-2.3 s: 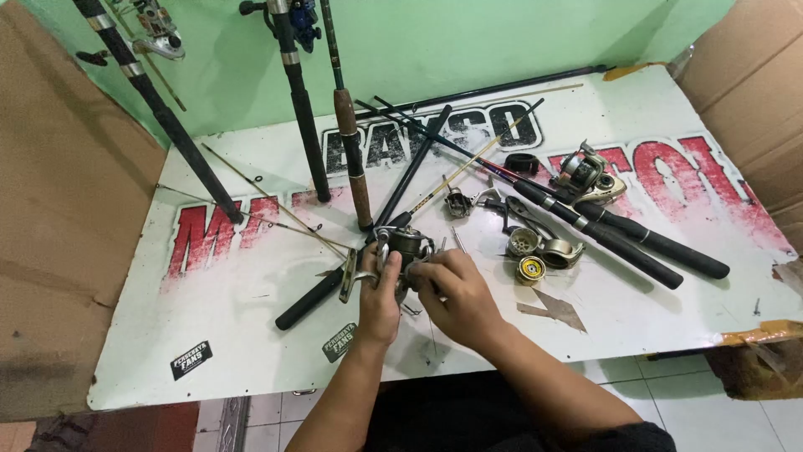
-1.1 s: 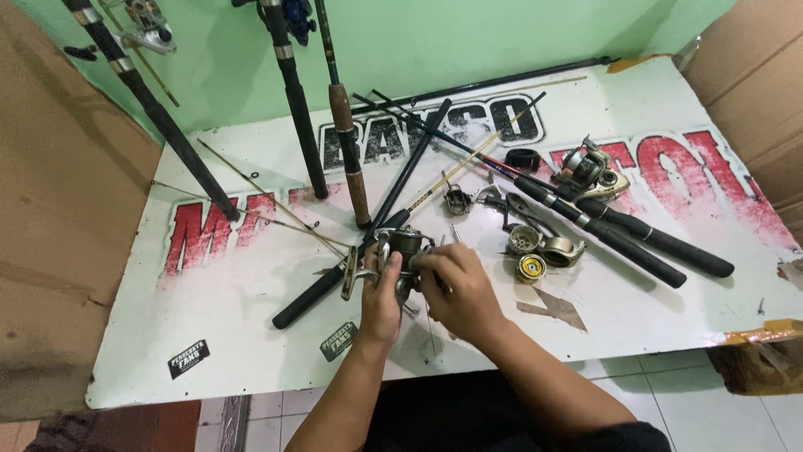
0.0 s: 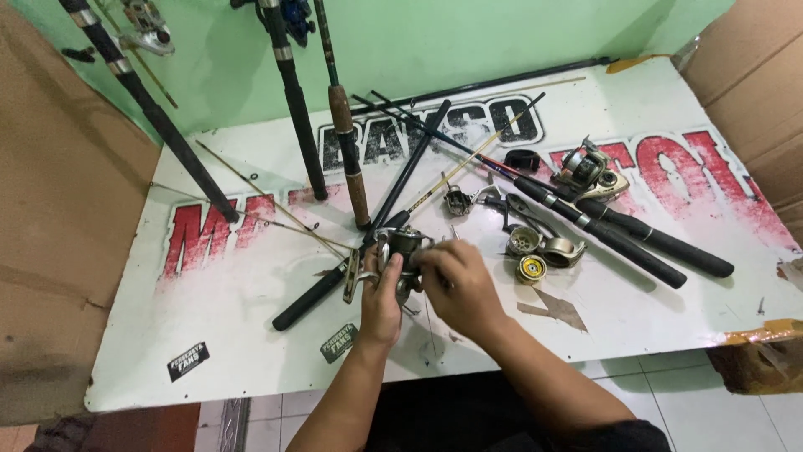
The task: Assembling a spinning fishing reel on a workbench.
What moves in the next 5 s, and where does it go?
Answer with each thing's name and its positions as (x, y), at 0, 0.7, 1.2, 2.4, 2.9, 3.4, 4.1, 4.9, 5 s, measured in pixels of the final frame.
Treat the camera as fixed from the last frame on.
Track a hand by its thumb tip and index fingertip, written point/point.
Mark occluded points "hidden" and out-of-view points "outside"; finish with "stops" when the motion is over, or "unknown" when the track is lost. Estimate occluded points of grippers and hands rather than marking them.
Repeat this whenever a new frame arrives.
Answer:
left hand: (394, 256)/(389, 239) (405, 252)/(393, 233) (408, 251)/(427, 248) (402, 256)/(400, 239) (404, 257)/(392, 242) (398, 255)/(385, 242) (394, 256)/(399, 250) (406, 254)/(408, 249) (407, 254)/(410, 251)
right hand: (426, 262)/(419, 259) (422, 265)/(413, 260) (422, 266)/(410, 261) (432, 263)/(423, 257) (427, 265)/(419, 260) (415, 281)/(409, 274) (426, 264)/(418, 259) (433, 260)/(427, 257) (433, 261)/(427, 253)

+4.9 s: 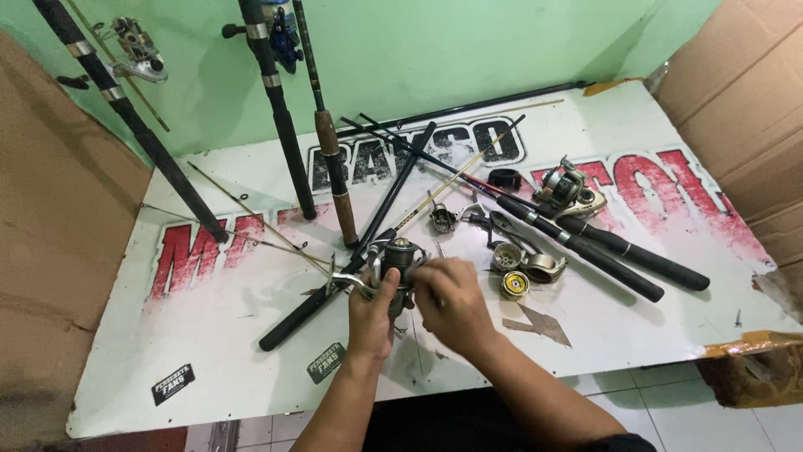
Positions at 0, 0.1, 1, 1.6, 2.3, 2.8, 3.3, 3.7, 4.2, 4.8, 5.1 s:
silver spinning fishing reel: (391, 267) (391, 268) (385, 278) (387, 279) (374, 274) (386, 281) stops
left hand: (392, 273)/(394, 268) (393, 273)/(395, 270) (350, 273)/(380, 263) (371, 280)/(388, 268) (384, 279)/(371, 260) (377, 281)/(376, 265) (375, 281)/(373, 266) (373, 280)/(371, 264) (374, 282)/(373, 265) (378, 286)/(376, 269) (387, 282)/(385, 263)
right hand: (418, 279)/(411, 275) (417, 280)/(411, 272) (408, 294)/(401, 288) (405, 293)/(400, 287) (416, 288)/(410, 282) (409, 287)/(403, 285) (411, 283)/(403, 278) (405, 294)/(395, 293) (406, 294)/(398, 293) (408, 294)/(396, 292) (411, 285)/(402, 283)

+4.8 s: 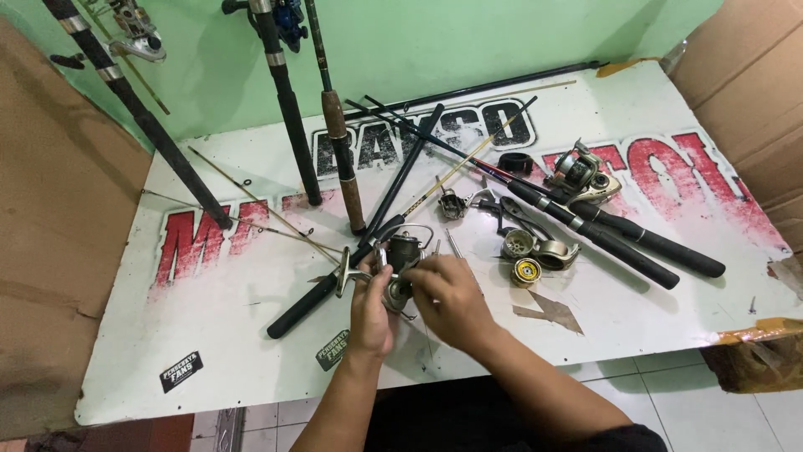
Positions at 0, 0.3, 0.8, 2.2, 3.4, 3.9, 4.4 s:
left hand: (385, 272)/(384, 254) (396, 267)/(393, 248) (398, 262)/(397, 242) (392, 262)/(392, 250) (388, 268)/(386, 258) stops

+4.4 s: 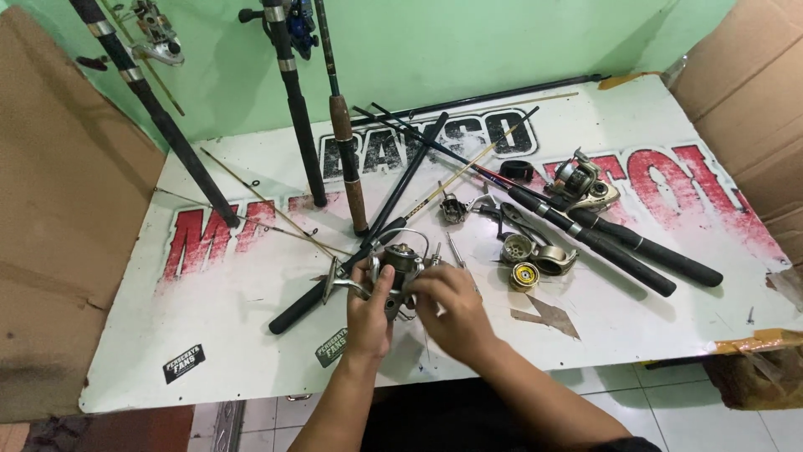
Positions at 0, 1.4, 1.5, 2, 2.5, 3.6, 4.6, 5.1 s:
silver spinning fishing reel: (393, 270) (395, 276) (396, 277) (399, 273) (402, 275) (399, 281) (392, 285) (394, 287)
small dark gray rag: hidden hidden hidden hidden hidden (440, 297) (452, 286) (443, 293)
left hand: (385, 268)/(383, 261) (374, 269)/(385, 262) (373, 270)/(384, 261) (379, 268)/(387, 258) (389, 268)/(394, 261) (395, 285)/(385, 262) stops
right hand: (421, 290)/(408, 288) (422, 282)/(412, 278) (417, 288)/(405, 287) (420, 282)/(408, 278) (426, 279)/(415, 277) (447, 270)/(438, 261) (457, 268)/(449, 257) (424, 292)/(418, 286)

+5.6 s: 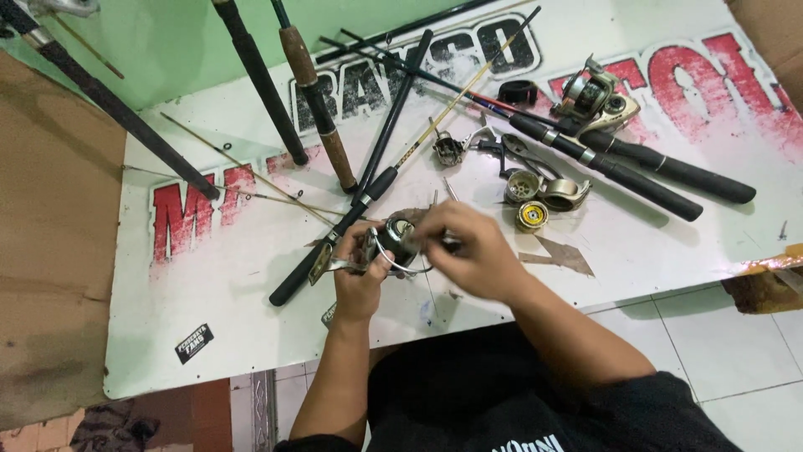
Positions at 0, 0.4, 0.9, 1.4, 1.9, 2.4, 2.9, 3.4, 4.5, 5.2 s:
silver spinning fishing reel: (389, 242) (393, 247) (392, 250) (392, 248) (387, 250) (389, 261) (391, 252) (380, 252) (379, 242) (385, 241)
small dark gray rag: (434, 242) (435, 238) (437, 243) (436, 243) (437, 251) (439, 249) (447, 260) (454, 260) (427, 243) (432, 231)
left hand: (383, 249)/(379, 227) (393, 260)/(386, 235) (400, 262)/(393, 238) (394, 260)/(388, 236) (405, 260)/(399, 237) (413, 271)/(406, 244) (399, 262)/(389, 241) (398, 267)/(371, 238) (395, 259)/(369, 233) (405, 247)/(366, 228)
right hand: (423, 243)/(410, 240) (430, 236)/(421, 227) (431, 245)/(422, 237) (431, 243)/(422, 232) (425, 249)/(412, 243) (424, 245)/(414, 237) (434, 248)/(424, 239) (451, 238)/(447, 221) (432, 249)/(420, 221) (434, 238)/(422, 211)

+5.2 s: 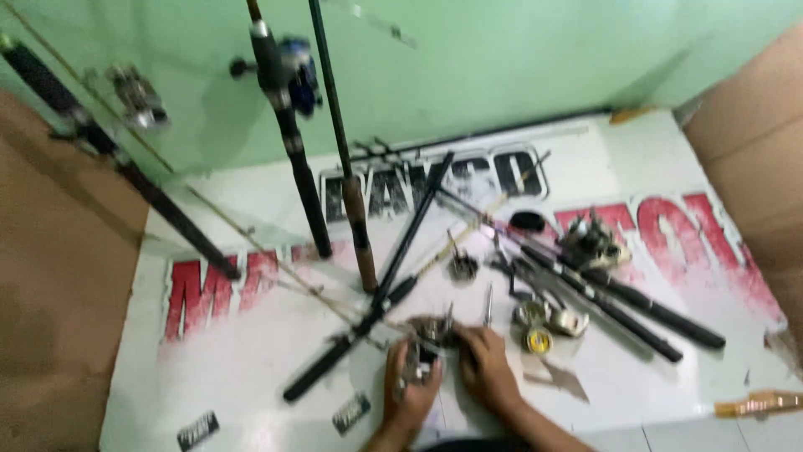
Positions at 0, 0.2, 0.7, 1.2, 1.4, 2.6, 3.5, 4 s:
silver spinning fishing reel: (422, 355) (419, 332) (408, 308) (410, 300) (411, 296) (411, 284) stops
small dark gray rag: (462, 349) (459, 331) (463, 311) (468, 308) (469, 308) (431, 276) (427, 286) (426, 279)
left hand: (438, 362)/(407, 341) (436, 344)/(418, 321) (431, 315)/(408, 297) (435, 309)/(409, 289) (437, 307)/(408, 287) (420, 290)/(411, 274) stops
right hand: (462, 355)/(456, 330) (460, 333)/(453, 310) (462, 296)/(461, 283) (466, 293)/(471, 286) (467, 292)/(471, 284) (435, 290)/(429, 282) (427, 302)/(421, 294) (427, 297)/(422, 291)

